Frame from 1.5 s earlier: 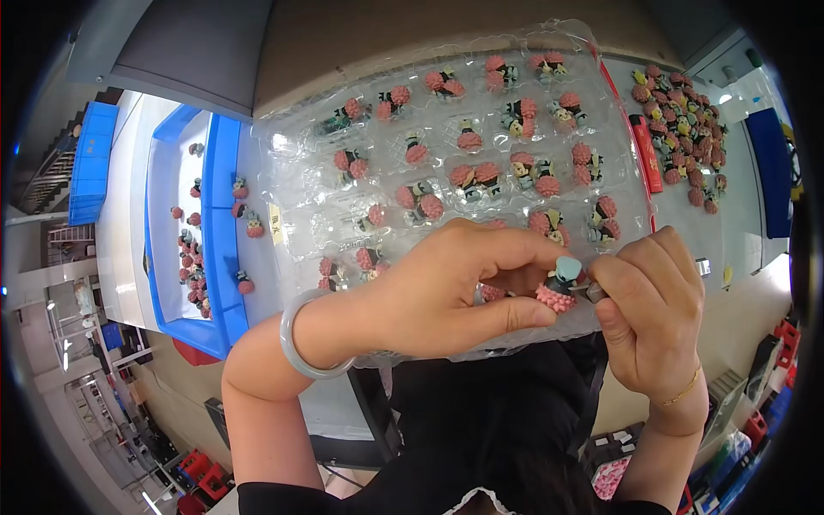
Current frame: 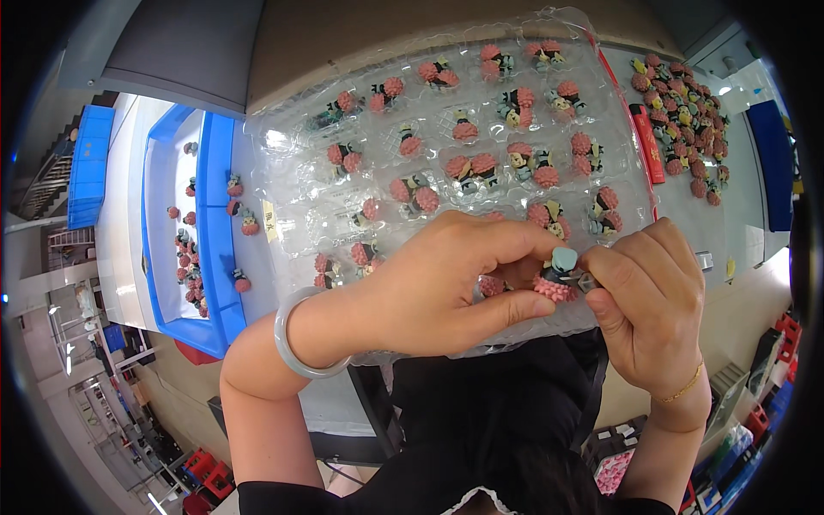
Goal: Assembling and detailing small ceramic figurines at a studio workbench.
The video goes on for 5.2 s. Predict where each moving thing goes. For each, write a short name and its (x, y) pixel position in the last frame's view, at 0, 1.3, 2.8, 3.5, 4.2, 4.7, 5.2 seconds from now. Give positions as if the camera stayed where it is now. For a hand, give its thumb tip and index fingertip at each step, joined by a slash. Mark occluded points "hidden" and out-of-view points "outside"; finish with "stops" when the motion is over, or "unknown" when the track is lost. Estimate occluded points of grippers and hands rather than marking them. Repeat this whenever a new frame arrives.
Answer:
small metal blade tool: hidden (580, 275) (588, 291) (591, 287) (588, 284) (594, 274) (583, 282)
left hand: (534, 312)/(555, 262) (531, 305)/(553, 249) (546, 306)/(568, 259) (547, 303)/(568, 253) (540, 322)/(563, 252) (540, 309)/(556, 238) (545, 314)/(560, 252)

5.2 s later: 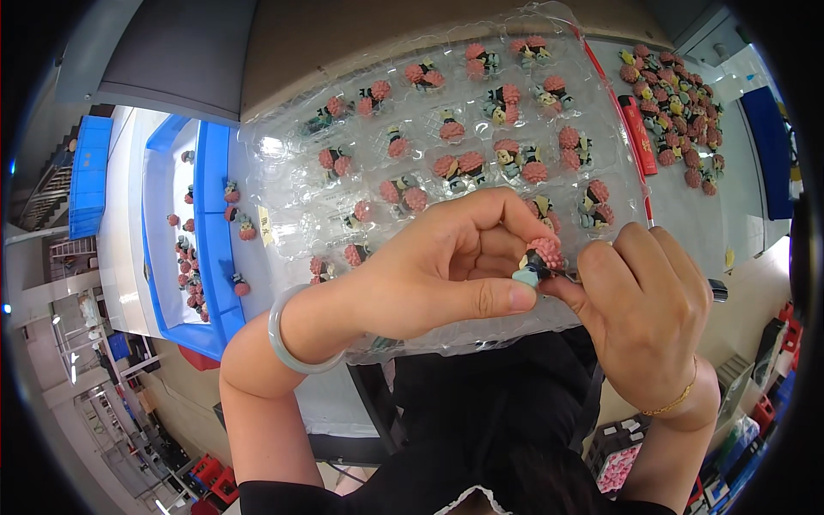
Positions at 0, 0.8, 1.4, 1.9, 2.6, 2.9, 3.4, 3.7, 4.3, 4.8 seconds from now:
pink-haired figurine: (538, 260) (536, 258) (554, 263) (535, 249) (538, 255) (542, 238) (535, 251) (538, 254) (540, 265) (538, 240)
small metal blade tool: (572, 276) (570, 276) (609, 273) (672, 202) (700, 286) (692, 165) (650, 244) (647, 231) (633, 231) (614, 252)
red paintbrush: (622, 122) (622, 122) (622, 122) (643, 127) (743, 265) (673, 64) (637, 109) stops
left hand: (530, 309)/(547, 246) (538, 308)/(544, 250) (535, 303)/(571, 231) (534, 295)/(532, 226) (534, 291)/(524, 240) (535, 286)/(534, 210) (535, 310)/(543, 215) (534, 309)/(542, 226) (535, 315)/(553, 234) (537, 285)/(536, 218)
right hand: (563, 285)/(610, 284) (569, 284)/(610, 284) (576, 283)/(628, 260) (664, 204)/(672, 204) (652, 237)/(660, 223) (687, 176)/(691, 168) (594, 261)/(602, 236) (588, 252)/(597, 243) (584, 244)/(593, 242) (560, 265)/(568, 250)

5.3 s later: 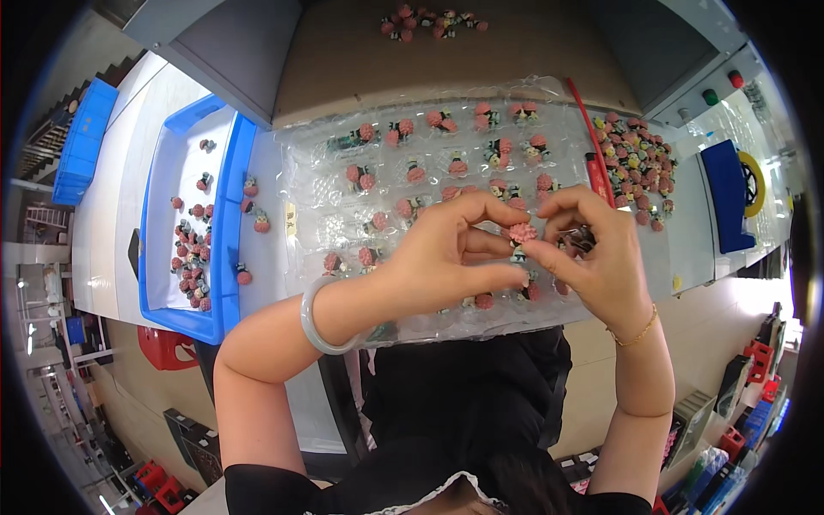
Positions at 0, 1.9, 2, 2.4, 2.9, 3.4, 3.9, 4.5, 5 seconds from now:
pink-haired figurine: (355, 171) (355, 171) (355, 171) (388, 200) (448, 254) (524, 327) (555, 340) (543, 352) (546, 353)
small metal blade tool: (579, 241) (667, 262) (663, 271) (661, 286) (622, 312) (608, 332) (618, 353) (618, 383) (612, 363)
right hand: (533, 243)/(552, 223) (639, 265)/(645, 233) (635, 277)/(637, 244) (633, 287)/(634, 257) (591, 321)/(591, 293) (560, 373)/(543, 297) (547, 367)/(562, 314) (548, 368)/(565, 350) (551, 362)/(561, 348)

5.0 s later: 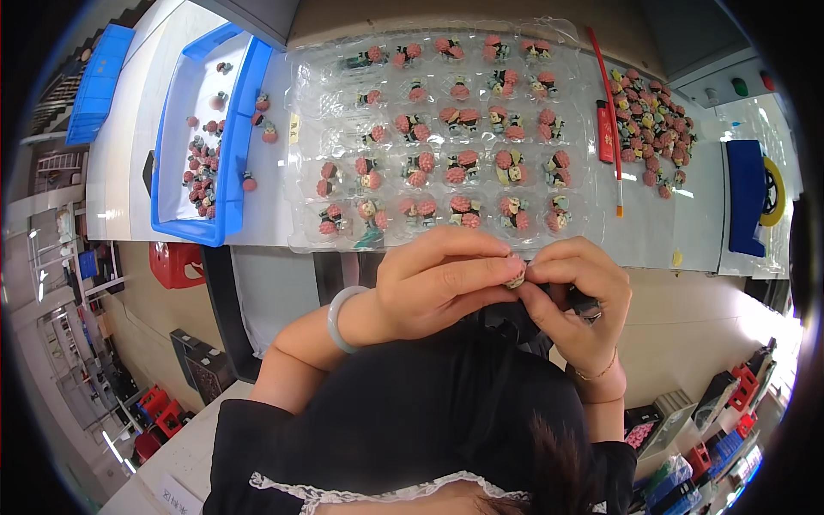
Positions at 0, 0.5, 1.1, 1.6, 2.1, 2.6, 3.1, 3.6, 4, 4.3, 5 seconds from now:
pink-haired figurine: (515, 276) (516, 277) (511, 277) (513, 282) (518, 264) (515, 259) (530, 268) (534, 273) (534, 291) stops
small metal blade tool: (585, 305) (599, 299) (577, 294) (570, 323) (608, 313) (695, 288) (683, 275) (652, 293) (551, 316) stops
left hand: (505, 297)/(518, 266) (507, 314)/(512, 252) (497, 319)/(518, 252) (505, 319)/(526, 260) (501, 278)/(528, 237) (488, 280)/(504, 226) (504, 294)/(517, 237) (509, 306)/(533, 248) (513, 338)/(535, 266) (510, 343)/(529, 270) (509, 341)/(532, 277)
right hand: (522, 289)/(531, 275) (533, 295)/(536, 287) (552, 313)/(565, 264) (518, 312)/(528, 301) (547, 309)/(569, 302) (678, 273)/(678, 277) (668, 263)/(668, 267) (654, 284)/(643, 277) (528, 324)/(570, 318) (523, 326)/(567, 324) (522, 329)/(563, 324)

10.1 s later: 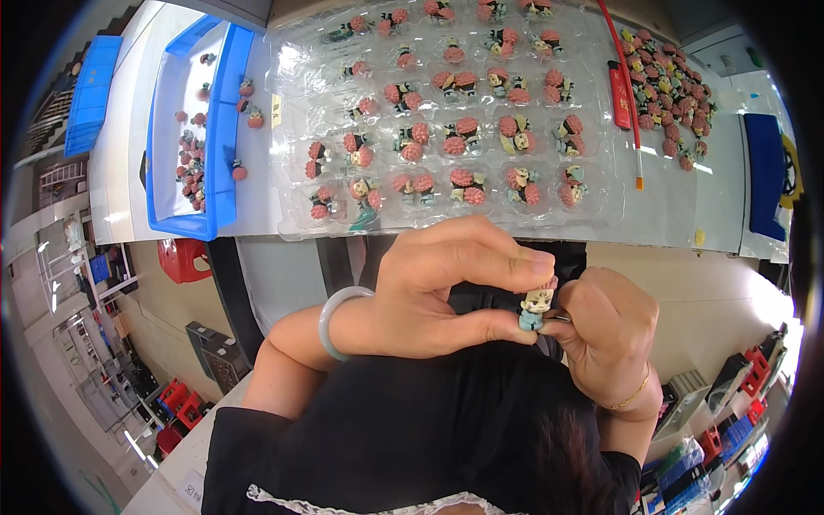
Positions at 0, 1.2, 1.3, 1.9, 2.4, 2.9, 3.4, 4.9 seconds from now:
pink-haired figurine: (536, 304) (538, 307) (541, 304) (540, 311) (536, 311) (536, 312) (540, 315) (558, 267)
small metal blade tool: (559, 317) (563, 324) (564, 320) (564, 329) (561, 323) (561, 329) (564, 332) (661, 179)
red paintbrush: (630, 85) (630, 85) (630, 85) (630, 85) (630, 85) (630, 85) (630, 85) (670, 81)
left hand: (511, 341)/(536, 274) (512, 343)/(539, 272) (513, 341)/(541, 271) (514, 347)/(542, 278) (513, 346)/(537, 282) (510, 348)/(538, 277) (513, 353)/(544, 284) (540, 299)/(562, 231)
right hand: (530, 325)/(574, 316) (531, 326)/(574, 314) (532, 326)/(575, 314) (533, 332)/(576, 314) (526, 332)/(570, 316) (529, 333)/(572, 313) (530, 333)/(572, 320) (658, 179)/(662, 181)

